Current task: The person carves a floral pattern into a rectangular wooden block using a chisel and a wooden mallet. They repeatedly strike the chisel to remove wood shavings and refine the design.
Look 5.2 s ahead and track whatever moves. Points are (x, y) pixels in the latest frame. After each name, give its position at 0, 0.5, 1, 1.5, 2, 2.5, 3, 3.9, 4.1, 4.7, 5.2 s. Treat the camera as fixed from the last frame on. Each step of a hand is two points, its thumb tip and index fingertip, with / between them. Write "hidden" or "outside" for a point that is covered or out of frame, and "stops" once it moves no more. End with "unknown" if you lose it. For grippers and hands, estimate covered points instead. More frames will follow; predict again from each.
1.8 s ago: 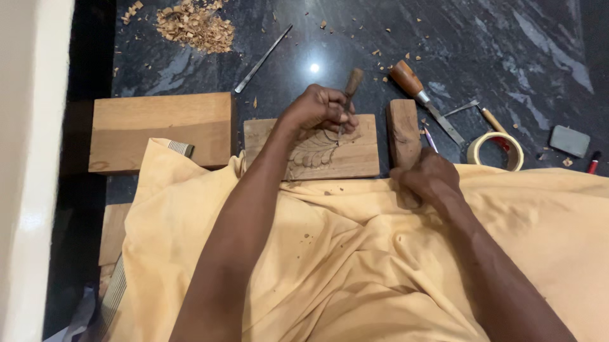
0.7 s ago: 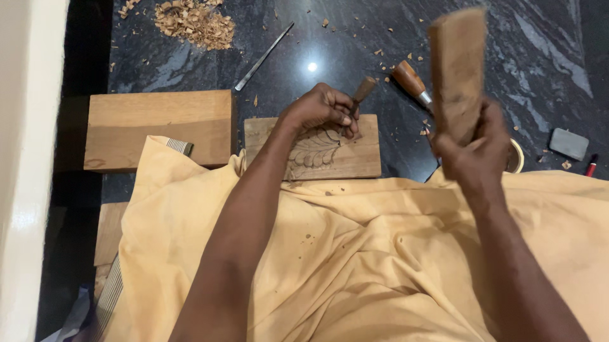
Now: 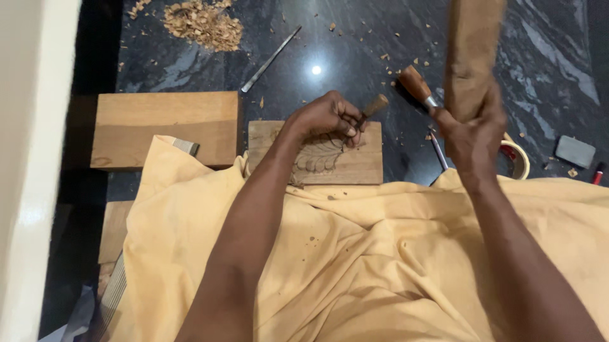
wooden block mallet: (472, 62) (473, 97) (463, 97) (460, 68) (432, 99) (456, 105) (452, 106) (446, 112) (451, 120) (442, 128) (443, 127)
small carving chisel with brown wooden handle: (363, 117) (350, 100) (353, 107) (359, 116) (352, 124) (351, 111) (352, 114) (360, 128) (342, 119) (358, 108) (357, 112)
left hand: (354, 135)/(362, 131) (349, 114)/(357, 110) (348, 122)/(357, 118) (350, 130)/(358, 129) (342, 139)/(351, 137) (342, 129)/(354, 122) (343, 130)/(354, 126) (347, 144)/(354, 144) (334, 134)/(344, 131) (347, 124)/(360, 120) (345, 128)/(356, 127)
right hand: (437, 117)/(452, 91) (440, 136)/(481, 101) (433, 139)/(466, 102) (438, 112)/(462, 81) (423, 144)/(453, 103) (428, 144)/(461, 110) (426, 146)/(458, 113) (421, 161)/(441, 138) (423, 161)/(446, 142) (419, 168)/(440, 150) (419, 167)/(443, 147)

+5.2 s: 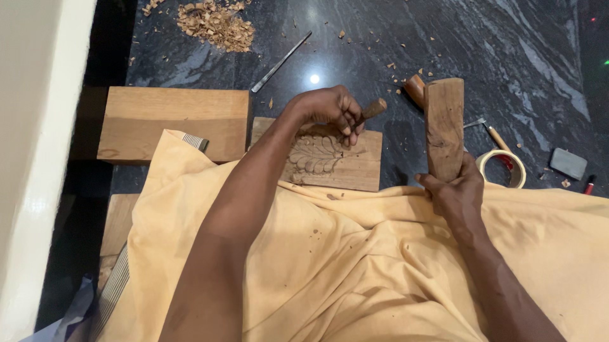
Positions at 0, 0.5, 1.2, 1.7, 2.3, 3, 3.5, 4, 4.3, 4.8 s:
wooden block mallet: (444, 136) (448, 135) (485, 105) (431, 122) (427, 134) (493, 90) (459, 96) (449, 118) (438, 122) (486, 71)
small carving chisel with brown wooden handle: (361, 118) (361, 119) (361, 125) (360, 124) (353, 105) (357, 117) (358, 117) (342, 95) (347, 104) (350, 111)
left hand: (348, 133)/(359, 133) (349, 133)/(359, 133) (348, 137)/(357, 139) (347, 141)/(358, 139) (344, 119)/(356, 116) (347, 127)/(354, 130) (348, 133)/(356, 130) (339, 105)/(347, 101) (340, 119)/(349, 116) (340, 127)/(349, 124)
right hand: (420, 174)/(444, 155) (421, 172)/(444, 157) (436, 145)/(455, 142) (416, 164)/(439, 140) (412, 174)/(437, 153) (436, 138)/(469, 126) (432, 140)/(460, 128) (424, 159)/(447, 143) (418, 162)/(440, 148) (435, 125)/(470, 107)

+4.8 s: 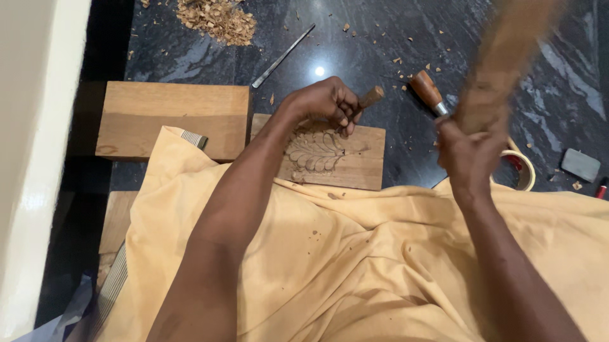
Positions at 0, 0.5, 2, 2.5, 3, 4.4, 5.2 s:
wooden block mallet: (500, 68) (482, 63) (479, 52) (413, 61) (471, 52) (405, 38) (439, 56)
small carving chisel with brown wooden handle: (358, 108) (359, 107) (352, 101) (351, 99) (339, 85) (344, 97) (347, 88)
left hand: (347, 124)/(356, 122) (344, 124)/(356, 122) (344, 118)/(351, 115) (344, 119)/(351, 114) (339, 98)/(345, 91) (338, 115)/(344, 109) (350, 107)/(353, 97)
right hand: (445, 124)/(482, 105) (439, 123)/(472, 94) (436, 105)/(469, 82) (449, 70)/(437, 67) (441, 105)/(470, 75) (412, 88)/(425, 55) (426, 109)/(452, 81)

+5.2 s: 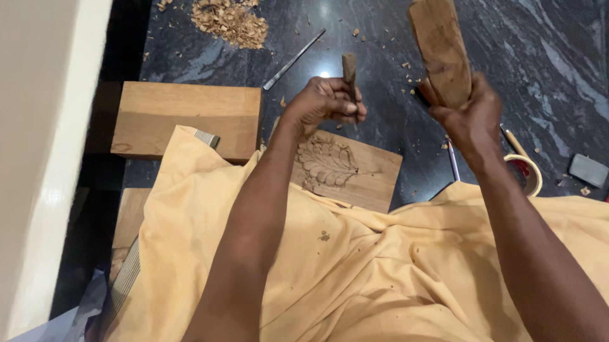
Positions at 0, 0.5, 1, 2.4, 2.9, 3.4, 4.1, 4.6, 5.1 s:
wooden block mallet: (442, 57) (480, 66) (476, 69) (470, 85) (461, 77) (408, 85) (425, 63) (433, 67) (453, 131)
small carving chisel with brown wooden handle: (351, 88) (363, 109) (364, 108) (346, 95) (359, 110) (349, 105) (333, 113) (320, 113) (323, 132)
left hand: (355, 107)/(358, 97) (358, 126)/(365, 120) (357, 127)/(365, 123) (345, 110)/(352, 103) (354, 127)/(360, 122) (351, 121)/(354, 117) (338, 125)/(341, 121) (331, 124)/(332, 113) (337, 135)/(338, 134)
right hand: (429, 110)/(455, 82) (451, 118)/(479, 93) (444, 119)/(474, 94) (442, 134)/(472, 114) (432, 127)/(462, 105) (420, 131)/(438, 104) (414, 114)/(446, 93) (418, 126)/(450, 95) (434, 180)/(462, 159)

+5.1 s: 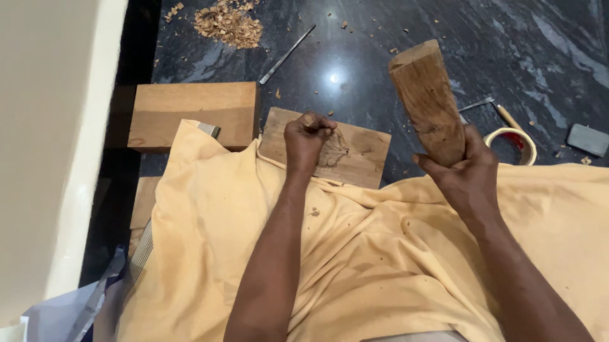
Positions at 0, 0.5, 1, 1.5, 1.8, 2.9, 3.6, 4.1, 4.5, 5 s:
wooden block mallet: (430, 109) (388, 127) (434, 106) (418, 117) (416, 114) (413, 118) (403, 110) (360, 108) (342, 118) (402, 117)
small carving chisel with brown wooden handle: (315, 124) (330, 133) (302, 122) (311, 126) (314, 127) (310, 126) (312, 123) stops
left hand: (329, 126)/(328, 125) (332, 132)/(336, 129) (316, 122)/(314, 117) (324, 122)/(323, 121) (330, 124)/(329, 125) (324, 131)/(326, 120) (324, 129)/(326, 120) (328, 130)/(330, 123) (333, 127)/(326, 118) (326, 127)/(326, 110)
right hand: (417, 158)/(442, 135) (405, 152)/(429, 122) (424, 151)/(459, 129) (415, 160)/(444, 134) (411, 156)/(443, 131) (413, 161)/(441, 136) (403, 157)/(432, 127) (384, 145)/(402, 115) (396, 124)/(394, 115) (403, 162)/(430, 134)

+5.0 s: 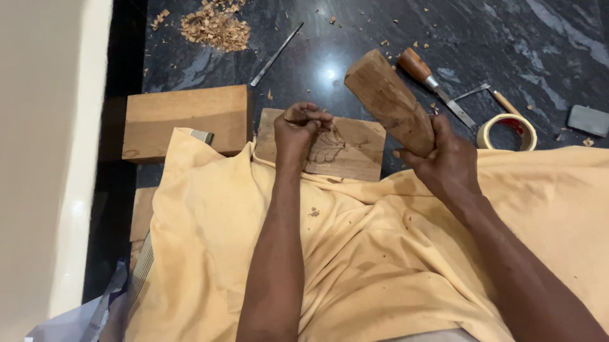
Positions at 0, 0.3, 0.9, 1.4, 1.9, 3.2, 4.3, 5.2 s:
wooden block mallet: (393, 108) (397, 103) (425, 91) (407, 84) (357, 44) (401, 57) (325, 77) (392, 61)
left hand: (319, 123)/(317, 106) (329, 125)/(333, 112) (316, 121)/(313, 109) (320, 120)/(318, 111) (325, 124)/(327, 116) (320, 118)/(318, 111) (326, 120)/(326, 113) (319, 120)/(317, 113)
right hand: (397, 154)/(423, 124) (400, 152)/(426, 121) (417, 141)/(444, 119) (404, 140)/(430, 109) (364, 94)/(397, 61) (404, 110)/(438, 79) (367, 99)/(376, 76) (403, 108)/(436, 82)

